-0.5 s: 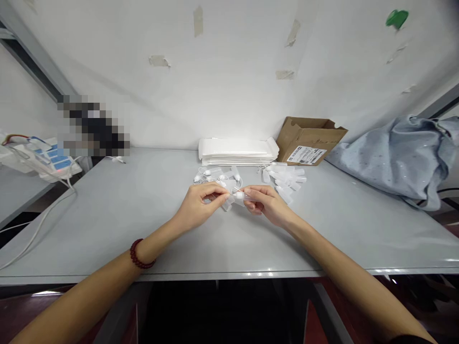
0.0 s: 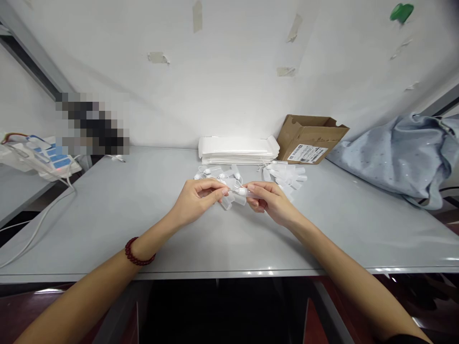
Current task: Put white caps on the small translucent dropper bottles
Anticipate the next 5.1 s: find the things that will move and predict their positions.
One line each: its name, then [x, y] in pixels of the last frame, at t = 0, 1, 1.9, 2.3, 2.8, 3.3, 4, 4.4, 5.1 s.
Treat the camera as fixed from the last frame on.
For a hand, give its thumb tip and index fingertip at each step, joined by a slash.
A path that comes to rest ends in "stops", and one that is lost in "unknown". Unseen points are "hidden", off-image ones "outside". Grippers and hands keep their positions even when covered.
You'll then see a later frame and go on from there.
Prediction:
small translucent dropper bottle with white cap: [247, 192] [243, 196] [244, 193] [246, 181] stops
small translucent dropper bottle with white cap: [286, 193] [286, 193] [286, 193] [286, 193] [286, 193] [285, 195] [298, 168] [257, 191] [249, 194]
left hand: [228, 192]/[231, 194] [230, 196]/[230, 201] [230, 193]/[231, 198] [223, 182]/[226, 188] [224, 183]/[225, 191] [226, 184]/[226, 192] [226, 186]/[225, 194] [229, 188]/[232, 190] [231, 191]/[228, 196]
right hand: [248, 186]/[245, 198] [244, 190]/[251, 204] [245, 186]/[249, 200] [247, 183]/[244, 179] [279, 177]/[279, 181] [281, 197]/[289, 198] [297, 162]/[300, 172] [259, 186]/[256, 195] [249, 189]/[243, 201]

